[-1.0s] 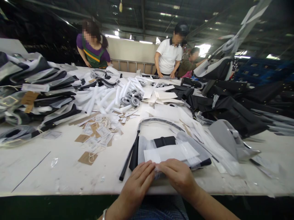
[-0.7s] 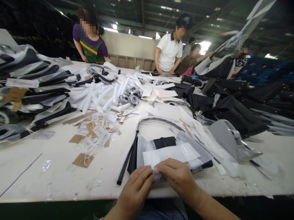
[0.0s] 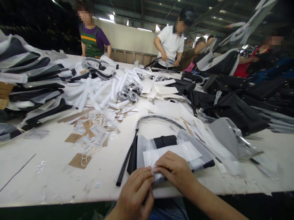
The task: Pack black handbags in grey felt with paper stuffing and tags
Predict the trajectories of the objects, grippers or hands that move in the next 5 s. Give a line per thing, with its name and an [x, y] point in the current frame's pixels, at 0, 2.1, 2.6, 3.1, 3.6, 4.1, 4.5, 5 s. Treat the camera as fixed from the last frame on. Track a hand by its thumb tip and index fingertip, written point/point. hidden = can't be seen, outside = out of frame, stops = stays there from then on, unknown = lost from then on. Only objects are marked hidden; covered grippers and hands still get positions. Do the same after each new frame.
piece of clear tape: hidden hidden [255, 158] [246, 171] [160, 174] [156, 168] stops
right hand: [155, 168]/[157, 170] [289, 158]/[275, 156] [262, 162]/[257, 162] [259, 182]/[250, 176] [164, 185]/[166, 179] [157, 170]/[158, 167] [157, 168]/[157, 162] [156, 168]/[156, 156]

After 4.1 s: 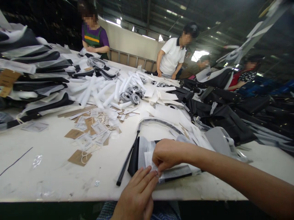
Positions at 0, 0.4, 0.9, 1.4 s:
piece of clear tape: [156, 169] [155, 168] [156, 169] [155, 160]
left hand: [143, 194]/[160, 177] [145, 193]/[162, 178] [148, 188]/[160, 179] [143, 189]/[159, 177]
right hand: [159, 171]/[159, 168] [157, 170]/[158, 164] [156, 170]/[157, 157] [151, 148]/[155, 145]

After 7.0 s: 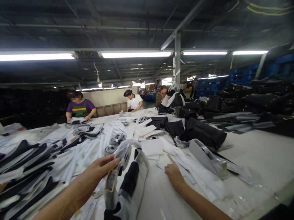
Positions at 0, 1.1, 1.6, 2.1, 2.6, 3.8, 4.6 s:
black handbag wrapped in grey felt: [129, 183] [131, 182] [136, 179] [138, 184] [129, 197] [136, 179] [135, 186]
white and brown cardboard strip: [171, 160] [142, 175] hidden hidden hidden hidden hidden
left hand: [121, 157]/[125, 159] [131, 162]/[134, 160] [134, 169]/[134, 161] [132, 165]/[128, 150] [133, 165]/[129, 153] [128, 178]/[130, 165] [130, 185]/[129, 164]
right hand: [167, 172]/[165, 172] [140, 171]/[138, 174] [134, 171]/[132, 173] [135, 163]/[136, 176] [143, 160]/[132, 168] [134, 169]/[136, 172] [135, 174]/[135, 173]

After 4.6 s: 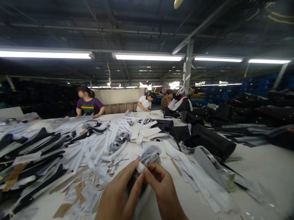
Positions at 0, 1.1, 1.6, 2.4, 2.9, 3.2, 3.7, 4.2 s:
black handbag wrapped in grey felt: [142, 180] hidden [146, 175] [140, 184] [136, 183] [139, 180] [145, 180] [144, 183]
white and brown cardboard strip: [141, 167] hidden [133, 168] [141, 166] [139, 168] [140, 167] [144, 171] [144, 172]
piece of clear tape: hidden hidden [232, 177] [145, 173] [141, 170] [142, 170] [147, 173] [146, 174]
right hand: [144, 170]/[143, 169] [221, 162]/[221, 168] [237, 176]/[237, 178] [146, 172]/[146, 181] [141, 169]/[144, 182] [143, 170]/[144, 181] [149, 173]/[146, 172] [148, 171]/[144, 172]

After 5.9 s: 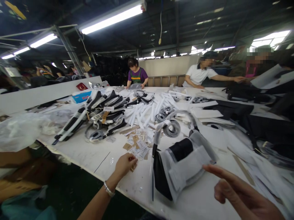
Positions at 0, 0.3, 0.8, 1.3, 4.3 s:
black handbag wrapped in grey felt: [181, 162] [181, 162] [181, 162] [181, 162] [180, 156]
brown and white hang tag with string: hidden [133, 153] [153, 143] [171, 152] [190, 167]
left hand: [138, 157]/[135, 161] [131, 144]/[132, 147] [151, 132]/[150, 137] [170, 133]/[168, 127] [151, 129]/[153, 134]

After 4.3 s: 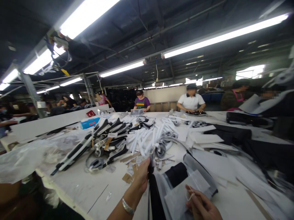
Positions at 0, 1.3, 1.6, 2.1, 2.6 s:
black handbag wrapped in grey felt: [179, 186] [189, 216] [190, 219] stops
brown and white hang tag with string: [193, 202] [189, 208] [190, 212] [197, 219] [178, 199]
left hand: [150, 156]/[152, 161] [174, 197]/[176, 194] [166, 195]/[165, 201] [170, 203]/[172, 193] [177, 204]/[178, 197]
right hand: [195, 193]/[191, 192] [192, 205]/[186, 198] [197, 218]/[192, 208] [198, 219]/outside [181, 204]/[176, 172]

